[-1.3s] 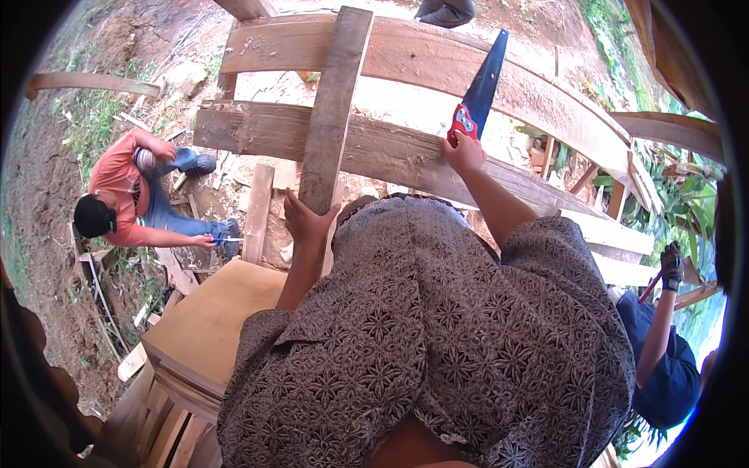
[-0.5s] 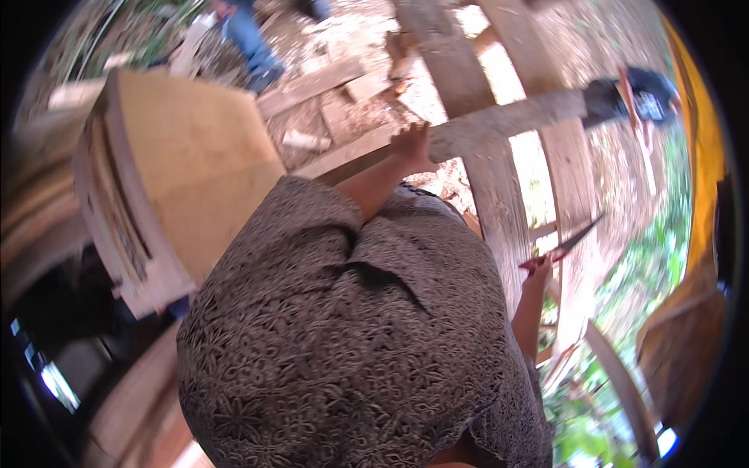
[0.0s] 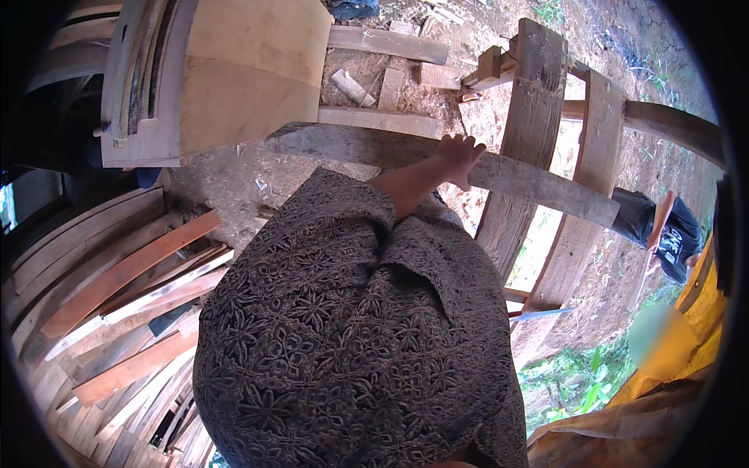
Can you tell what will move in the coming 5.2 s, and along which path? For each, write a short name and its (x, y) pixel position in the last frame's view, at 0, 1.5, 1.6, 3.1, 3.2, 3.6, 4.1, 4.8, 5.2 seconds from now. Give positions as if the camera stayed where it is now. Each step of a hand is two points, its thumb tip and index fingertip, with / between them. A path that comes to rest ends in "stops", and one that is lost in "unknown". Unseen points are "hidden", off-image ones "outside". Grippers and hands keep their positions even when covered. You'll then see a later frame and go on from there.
hand saw with red handle: (532, 315) (517, 311) (516, 312) (526, 294) (524, 293) (543, 278) (544, 279) (532, 276) (527, 275)
narrow grey wooden plank: (451, 160) (473, 158) (474, 159) (432, 132) (429, 135) (431, 164) (428, 170) (473, 168) (465, 163)
left hand: (464, 186)/(481, 147) (455, 178)/(470, 136) (454, 176)/(469, 134) (397, 147)/(414, 109) (396, 151)/(412, 113) (401, 179)/(413, 136) (400, 178)/(413, 140) (526, 169)/(514, 165) (517, 160)/(505, 156)
right hand: (500, 314)/(493, 318) (489, 333)/(482, 325) (490, 333)/(484, 324) (498, 344)/(486, 340) (498, 343)/(487, 340) (524, 312)/(517, 318) (525, 324)/(518, 329) (507, 315)/(503, 325) (502, 316)/(500, 333)

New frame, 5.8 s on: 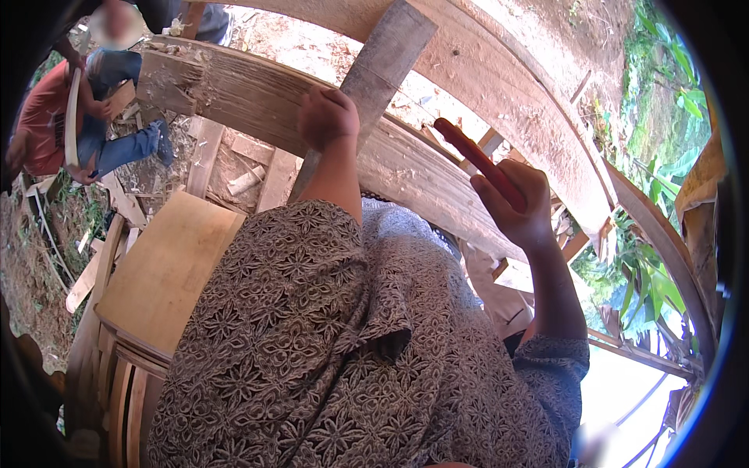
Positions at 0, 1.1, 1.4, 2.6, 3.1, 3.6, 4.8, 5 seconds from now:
hand saw with red handle: (438, 122) (444, 101) (443, 97) (447, 109) (440, 120) (437, 107) (452, 121) (447, 122)
narrow grey wooden plank: (314, 161) (315, 159) (315, 155) (332, 148) (328, 143) (325, 143) (313, 166) (307, 159)
left hand: (327, 90)/(324, 96) (328, 90)/(325, 97) (328, 87)/(324, 93) (357, 60)/(347, 72) (357, 60)/(345, 73) (350, 65)/(338, 80) (338, 74)/(332, 91) (331, 71)/(325, 84)
right hand: (472, 181)/(495, 196) (484, 159)/(497, 172) (479, 153)/(491, 169) (470, 162)/(477, 165) (472, 176)/(479, 170) (481, 164)/(486, 168) (491, 169)/(509, 176) (476, 166)/(487, 163)

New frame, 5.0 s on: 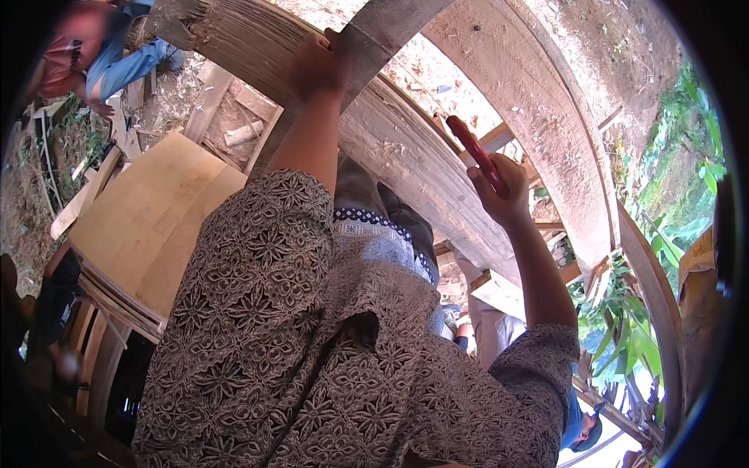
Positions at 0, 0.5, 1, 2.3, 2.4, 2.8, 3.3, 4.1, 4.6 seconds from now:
hand saw with red handle: (445, 112) (442, 103) (426, 88) (456, 104) (453, 105) (363, 27) (462, 133) (475, 128) (352, 17)
narrow grey wooden plank: (287, 123) (321, 109) (317, 107) (290, 127) (284, 131) (280, 144) (285, 147) (289, 149) (298, 138)
left hand: (331, 35)/(324, 48) (326, 21)/(317, 39) (326, 26)/(315, 38) (336, 26)/(326, 40) (337, 27)/(327, 44) (337, 27)/(326, 42) (339, 31)/(329, 45) (342, 29)/(332, 43) (350, 38)/(340, 50)
right hand: (467, 168)/(481, 169) (466, 155)/(476, 158) (455, 142)/(466, 146) (482, 157)/(495, 172) (482, 161)/(493, 177) (399, 72)/(419, 87) (491, 203)/(504, 223) (506, 204)/(519, 223) (387, 62)/(408, 73)

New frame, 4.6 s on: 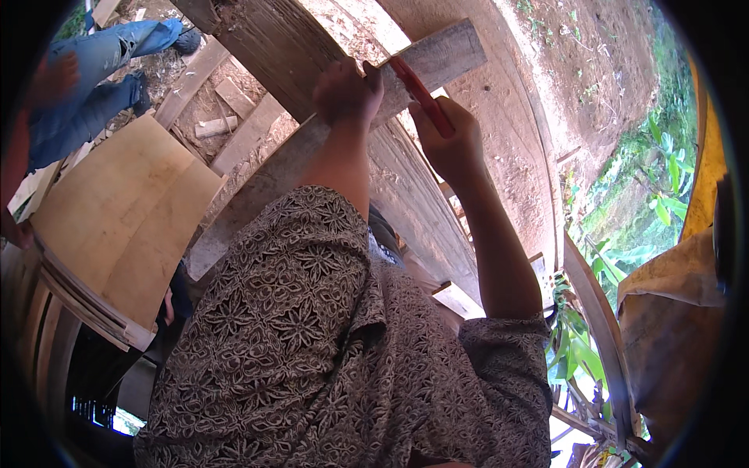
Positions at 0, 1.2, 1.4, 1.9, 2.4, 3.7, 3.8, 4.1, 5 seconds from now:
hand saw with red handle: (394, 61) (476, 151) (488, 143) (465, 154) (471, 184) (490, 198) (479, 182) (384, 44) (383, 47)
right hand: (416, 112)/(429, 125) (511, 223)/(520, 243) (527, 220)/(533, 243) (488, 258)/(517, 207) (485, 259)/(493, 218) (518, 278)/(523, 239) (505, 252)/(509, 213) (402, 72)/(397, 44) (400, 74)/(398, 49)

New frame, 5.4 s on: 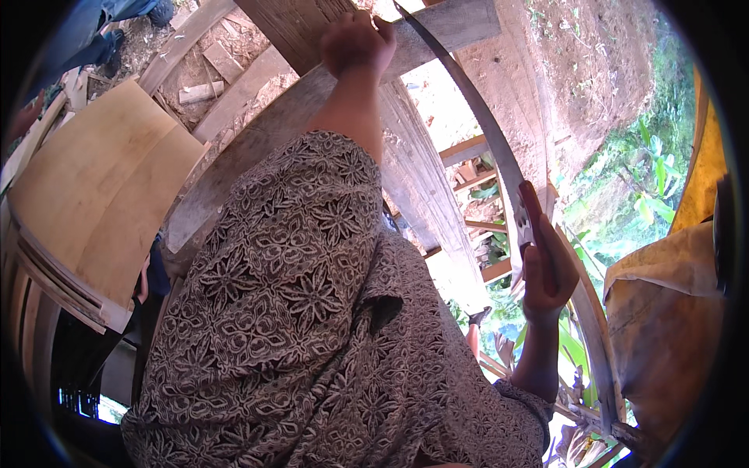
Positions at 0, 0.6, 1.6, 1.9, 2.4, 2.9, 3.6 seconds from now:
hand saw with red handle: (506, 161) (457, 71) (508, 165) (418, 14) (505, 161) (414, 12) (435, 29)
right hand: (531, 252)/(539, 218) (484, 133)/(485, 101) (526, 242)/(529, 209) (445, 57)/(444, 31) (526, 235)/(533, 197) (440, 53)/(441, 27) (469, 72)/(468, 48)

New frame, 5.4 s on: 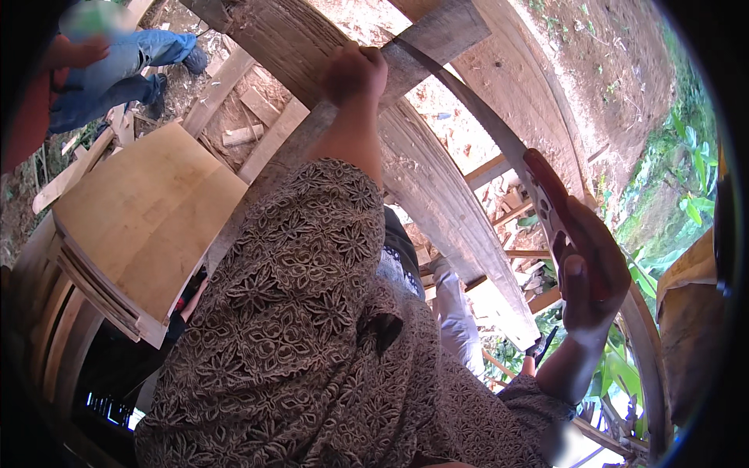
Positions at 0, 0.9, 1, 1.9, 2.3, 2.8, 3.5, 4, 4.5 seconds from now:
hand saw with red handle: (513, 147) (458, 74) (461, 68) (474, 100) (363, 12) (464, 112) (473, 123) (384, 26) (442, 88)
left hand: (364, 51)/(356, 59) (369, 50)/(361, 57) (371, 52)/(362, 58) stops
right hand: (571, 261)/(573, 194) (531, 130)/(519, 94) (549, 131)/(529, 96) (551, 209)/(537, 122) (390, 38)/(386, 16) (508, 192)/(510, 139) (515, 199)/(518, 151) (425, 65)/(419, 39) (477, 135)/(471, 98)

